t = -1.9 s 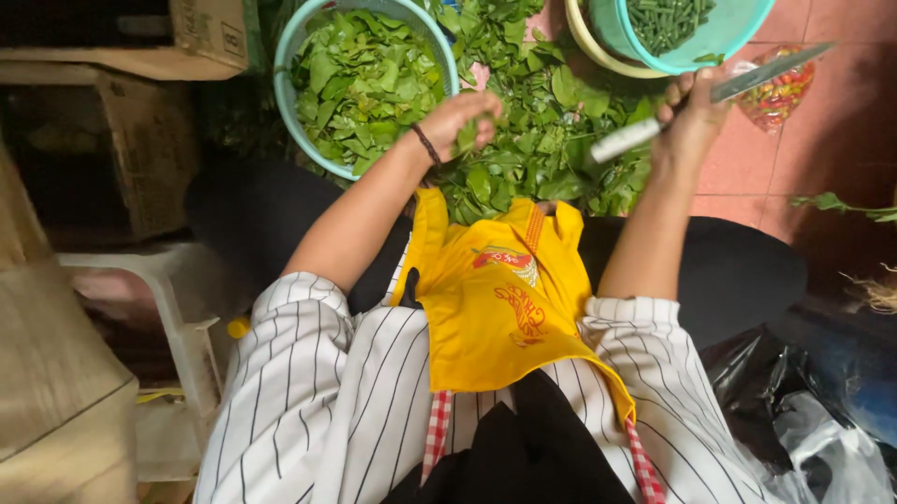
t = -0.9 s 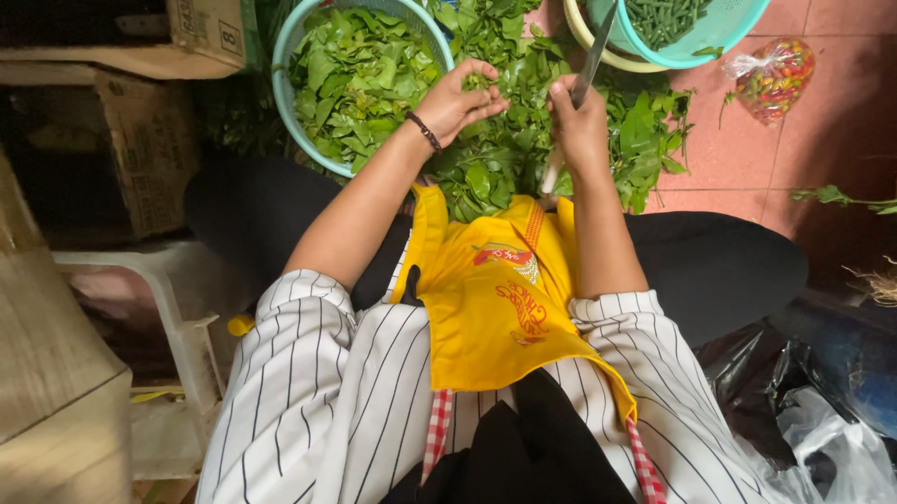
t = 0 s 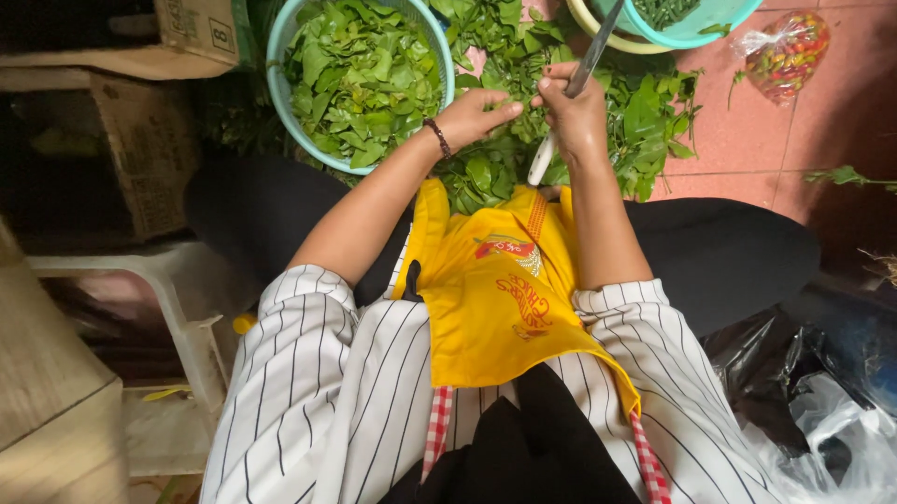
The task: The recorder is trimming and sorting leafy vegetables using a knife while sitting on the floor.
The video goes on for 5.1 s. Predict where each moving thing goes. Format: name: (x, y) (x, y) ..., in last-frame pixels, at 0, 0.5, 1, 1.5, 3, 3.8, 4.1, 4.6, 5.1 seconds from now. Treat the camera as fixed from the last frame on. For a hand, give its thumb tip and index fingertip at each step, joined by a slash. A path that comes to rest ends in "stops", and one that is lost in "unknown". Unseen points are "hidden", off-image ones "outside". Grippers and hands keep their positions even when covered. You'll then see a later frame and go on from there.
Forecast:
white-handled knife: (573, 88) (578, 65) (664, 95) (545, 113) (606, 97) (431, 82) (458, 89) (687, 134) (692, 139)
small leafy sprig: (516, 112) (526, 120) (515, 137) (482, 93) (367, 88) hidden hidden hidden hidden
left hand: (520, 107)/(510, 123) (524, 100)/(531, 107) (516, 124)/(528, 137) (468, 78)/(483, 80) (355, 78)/(355, 71) (447, 204)/(441, 203) (390, 140)/(385, 137) (389, 96)/(401, 74) (357, 119)/(361, 84)
right hand: (542, 80)/(548, 72) (551, 67)/(567, 61) (651, 74)/(669, 69) (509, 112)/(511, 122) (581, 99)/(585, 87) (405, 94)/(415, 94) (432, 92)/(426, 61) (651, 122)/(654, 101) (660, 128)/(663, 108)

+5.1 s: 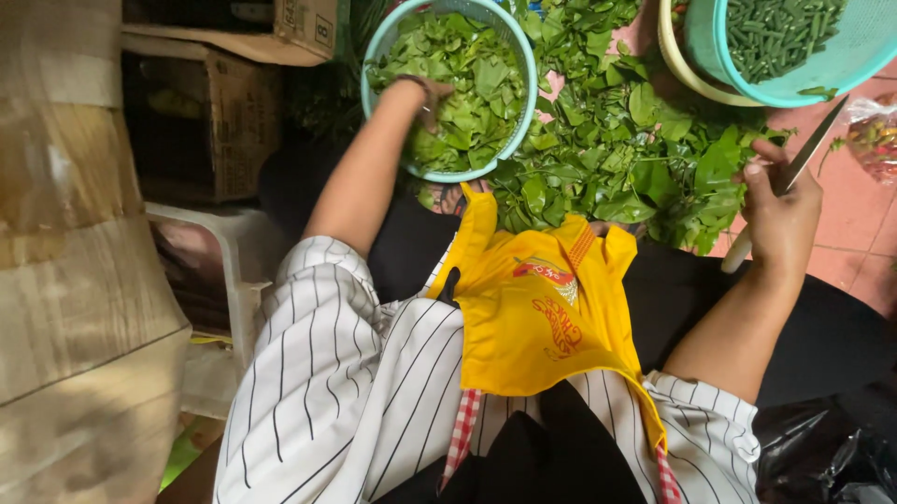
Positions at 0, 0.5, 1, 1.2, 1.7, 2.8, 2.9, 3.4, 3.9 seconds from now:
white-handled knife: (785, 182) (853, 242) (890, 248) outside outside (892, 242) (892, 237) (700, 192) (705, 167)
light blue basket of leaves: (448, 88) (438, 87) (446, 67) (454, 67) (453, 75) (457, 81) stops
left hand: (435, 115)/(445, 83) (383, 42)/(363, 27) (367, 25)/(360, 17) outside outside (463, 13)/(460, 8) (443, 29)/(443, 23) (597, 156)/(596, 153) (643, 213)/(640, 196)
right hand: (751, 166)/(757, 146) (862, 197)/(848, 200) outside outside (883, 200)/(896, 183) (879, 208)/(894, 189) (876, 205)/(890, 188) (668, 183)/(681, 158) (683, 168)/(694, 176)

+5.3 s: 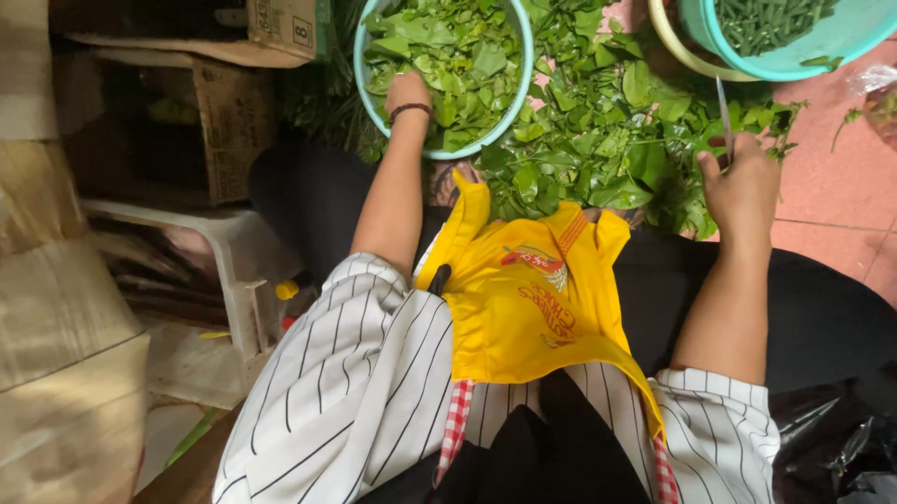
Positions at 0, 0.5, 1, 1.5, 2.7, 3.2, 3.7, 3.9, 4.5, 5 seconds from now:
white-handled knife: (729, 151) (720, 150) (728, 155) (737, 150) (707, 72) outside outside outside outside outside
light blue basket of leaves: (443, 70) (443, 70) (415, 47) (406, 31) stops
left hand: (427, 93)/(416, 85) (509, 106)/(512, 103) (494, 101)/(485, 82) (561, 19)/(561, 4) outside outside outside outside outside outside
right hand: (700, 154)/(717, 149) (694, 155)/(711, 147) (702, 159)/(718, 150) (709, 151)/(727, 143) (676, 88)/(688, 72) outside outside outside outside outside

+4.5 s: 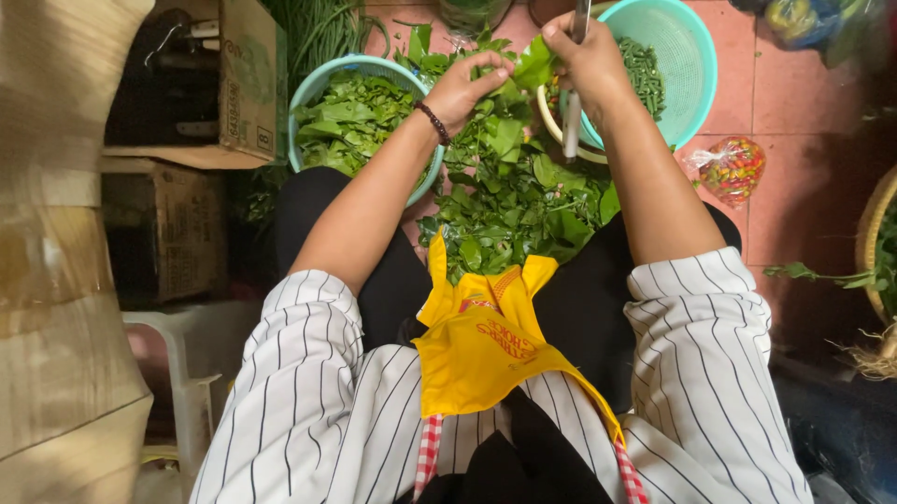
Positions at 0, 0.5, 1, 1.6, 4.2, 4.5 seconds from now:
white-handled knife: (576, 59) (547, 63) (554, 62) (525, 97) (580, 102) (507, 91)
handful of green leaves: (527, 67) (513, 98) (511, 125) (454, 46) (396, 67) (411, 76)
left hand: (509, 75)/(512, 74) (518, 86)/(523, 86) (522, 78)/(532, 91) (420, 39)/(430, 27) (364, 36)/(363, 38) (390, 52)/(395, 53)
right hand: (545, 28)/(546, 36) (516, 58)/(524, 54) (558, 3)/(558, 20) (493, 88)/(500, 101) (574, 47)/(575, 70) (481, 73)/(495, 98)

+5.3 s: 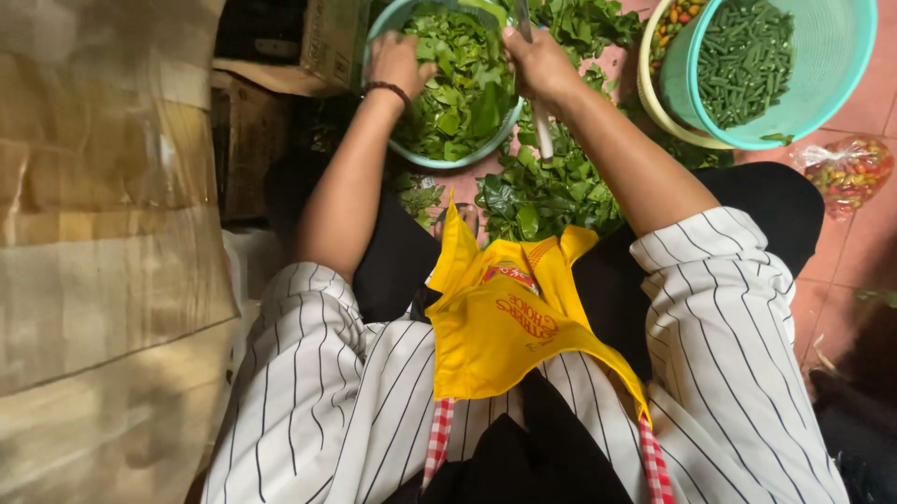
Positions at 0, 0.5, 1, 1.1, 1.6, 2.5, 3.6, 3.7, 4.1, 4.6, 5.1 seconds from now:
white-handled knife: (530, 56) (587, 72) (632, 57) (631, 82) (705, 198) (578, 123) (503, 83) (500, 83) (495, 92) (476, 109) (587, 138)
light blue basket of leaves: (446, 81) (446, 81) (446, 81) (446, 81) (446, 81) (446, 81) (446, 81) (446, 81) (446, 81) (446, 81) (425, 73)
left hand: (433, 67)/(416, 43) (527, 82)/(523, 78) (581, 128)/(571, 122) (582, 143)/(578, 139) (478, 97)/(455, 88) (357, 82)/(339, 56) (436, 43)/(435, 33) (431, 54)/(445, 37) (469, 104)/(459, 110) (454, 103)/(448, 111) (375, 52)/(369, 48)
right hand: (505, 31)/(510, 59) (582, 12)/(578, 36) (623, 57)/(622, 59) (625, 72)/(630, 76) (650, 202)/(675, 190) (578, 110)/(573, 97) (472, 88)/(470, 82) (472, 88)/(467, 80) (467, 98)/(472, 92) (461, 102)/(461, 92) (549, 117)/(558, 122)

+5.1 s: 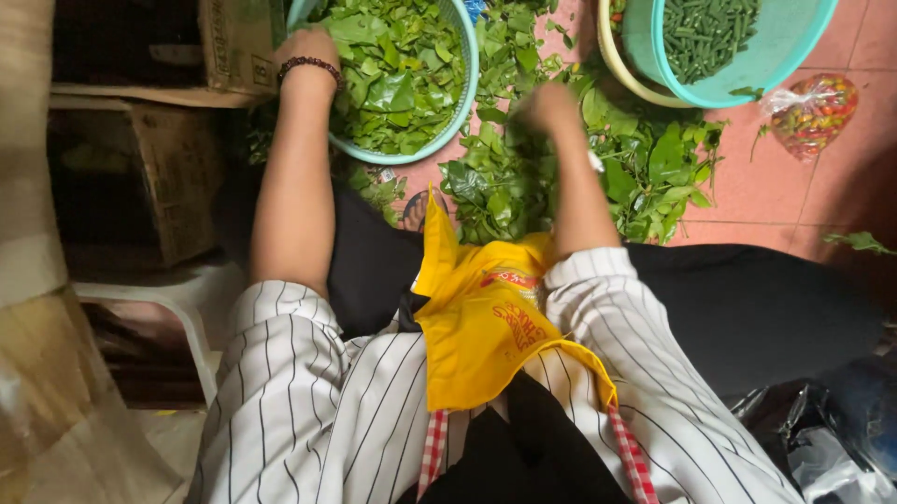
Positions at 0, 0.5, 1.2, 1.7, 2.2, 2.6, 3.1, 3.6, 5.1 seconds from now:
white-handled knife: (561, 129) (575, 82) (568, 13) (556, 65) (558, 109) (590, 178) (589, 190) (568, 178) (498, 170)
left hand: (324, 47)/(318, 41) (505, 207)/(504, 168) (503, 175)/(493, 148) (499, 113)/(483, 106) (537, 85)/(523, 107) (578, 149)/(570, 157) (568, 150)/(558, 164) (561, 152)/(554, 168) outside
right hand: (519, 108)/(530, 112) (577, 65)/(578, 65) (560, 25)/(567, 9) (535, 70)/(549, 52) (529, 114)/(542, 111) (593, 183)/(601, 178) (577, 179)/(577, 182) (559, 159)/(545, 166) (487, 171)/(494, 164)

